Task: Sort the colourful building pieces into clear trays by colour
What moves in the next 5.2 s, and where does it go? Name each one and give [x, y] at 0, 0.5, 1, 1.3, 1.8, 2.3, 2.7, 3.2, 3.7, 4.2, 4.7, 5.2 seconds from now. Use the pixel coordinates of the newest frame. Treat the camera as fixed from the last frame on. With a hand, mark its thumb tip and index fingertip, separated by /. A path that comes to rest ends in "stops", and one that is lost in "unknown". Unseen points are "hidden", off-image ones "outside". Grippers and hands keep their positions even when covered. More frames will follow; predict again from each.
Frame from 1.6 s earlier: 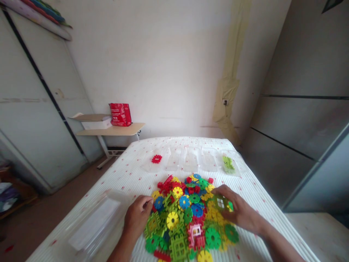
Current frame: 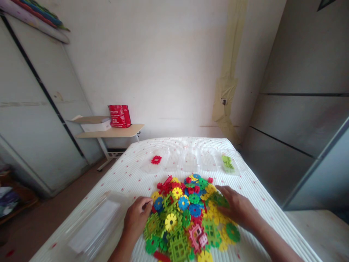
bunch of lime green pieces: [220, 200] [221, 201] [222, 201] [218, 209] [215, 197] [217, 199] [216, 199] [232, 155] [229, 158] [226, 160] stops
left hand: [151, 201]/[153, 202] [151, 201]/[153, 202] [151, 201]/[153, 202] [151, 201]/[153, 202] [151, 201]/[153, 202] [151, 201]/[154, 202] [152, 201]/[154, 202] [152, 201]/[154, 203] [152, 201]/[154, 204] [151, 202]/[154, 205] [151, 220]/[152, 216] [148, 225]/[154, 214]
right hand: [222, 205]/[215, 188] [230, 209]/[219, 194] [229, 210]/[219, 194] [217, 217]/[212, 202] [210, 195]/[216, 188] [218, 204]/[219, 195] [220, 204]/[220, 196] [232, 159]/[236, 156] unknown

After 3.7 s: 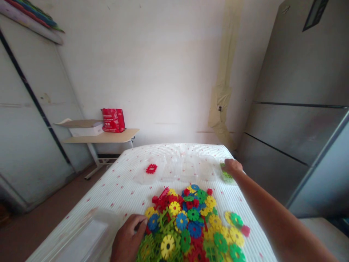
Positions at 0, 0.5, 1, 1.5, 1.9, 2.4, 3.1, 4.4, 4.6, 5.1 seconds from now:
lime green lattice pieces: [147, 247] [147, 247] [147, 247] [142, 241] [149, 223] [161, 219] [164, 224] [169, 220] [189, 213] [227, 170]
left hand: [146, 219]/[148, 222] [145, 220]/[148, 223] [144, 244]/[146, 239] [141, 251]/[149, 236] [145, 221]/[147, 214] [161, 219]/[166, 210] [162, 223]/[166, 210] [168, 227]/[164, 217] [162, 225]/[159, 217] [157, 222]/[155, 218]

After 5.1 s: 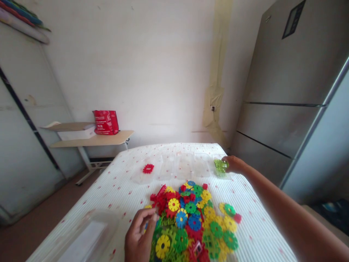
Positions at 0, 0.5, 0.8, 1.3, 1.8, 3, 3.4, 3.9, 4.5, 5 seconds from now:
lime green square pieces: hidden hidden hidden hidden hidden [211, 228] [212, 201] [214, 199] [213, 198] [180, 219]
lime green grid piece: hidden hidden hidden hidden hidden [174, 261] [177, 253] [172, 240] [170, 242] [167, 227]
left hand: [156, 217]/[154, 213] [154, 215]/[153, 214] [155, 215]/[154, 215] [156, 215]/[154, 215] [156, 215]/[154, 215] outside/[179, 248] [180, 257]/[182, 244] [170, 231]/[172, 221] [161, 259]/[169, 225] [160, 243]/[165, 209]
right hand: [228, 171]/[222, 162] [225, 174]/[218, 167] [224, 174]/[218, 167] [219, 167]/[220, 165] [216, 167]/[217, 165] [211, 233]/[203, 223] [213, 197]/[210, 200] [212, 204]/[209, 193] [215, 202]/[211, 190] [189, 229]/[176, 207]

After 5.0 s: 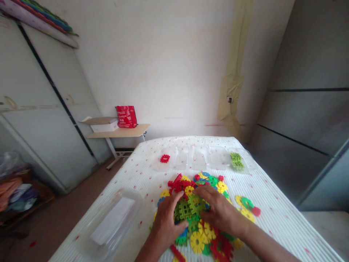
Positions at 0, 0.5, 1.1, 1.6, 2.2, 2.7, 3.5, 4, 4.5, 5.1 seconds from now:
lime green square pieces: [197, 203] [191, 210] [190, 212] [219, 175] [237, 155] [236, 156] stops
stack of lime green pieces: hidden hidden hidden hidden hidden hidden hidden [188, 209] [203, 201] [195, 211]
left hand: [178, 221]/[182, 194] [177, 228]/[180, 192] [176, 225]/[180, 190] [175, 223]/[177, 189] [175, 224]/[177, 190] [175, 224]/[177, 191] [156, 195]/[155, 187] stops
right hand: [206, 214]/[193, 193] [194, 223]/[181, 201] [192, 227]/[182, 203] [223, 181]/[219, 169] [237, 155]/[237, 152] [235, 156]/[236, 154] [191, 213]/[184, 205] [189, 220]/[183, 206] [205, 205]/[200, 197] [195, 219]/[187, 204]

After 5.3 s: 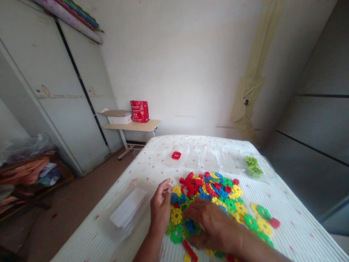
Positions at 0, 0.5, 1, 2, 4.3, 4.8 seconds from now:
stack of lime green pieces: [195, 226] [189, 210] [187, 212] [271, 201] hidden [253, 164]
right hand: [192, 246]/[186, 225] [192, 219]/[186, 201] [187, 224]/[181, 202] [270, 205]/[264, 192] unknown

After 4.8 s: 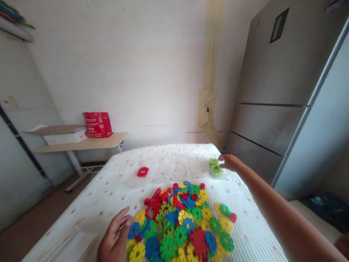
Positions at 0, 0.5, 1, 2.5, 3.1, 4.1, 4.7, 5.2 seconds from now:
lime green toothed pieces: hidden outside outside [210, 193] [190, 202] [195, 199] [226, 192] [226, 192]
left hand: [131, 218]/[128, 210] [120, 220]/[121, 211] [117, 219]/[123, 210] [142, 221]/[145, 211] [143, 220]/[144, 211] [143, 221]/[143, 211] stops
right hand: [221, 165]/[219, 162] [162, 230]/[159, 229] outside [207, 198]/[204, 187] [185, 205]/[192, 198] [196, 204]/[198, 191] [225, 194]/[230, 191] [230, 192]/[232, 193]

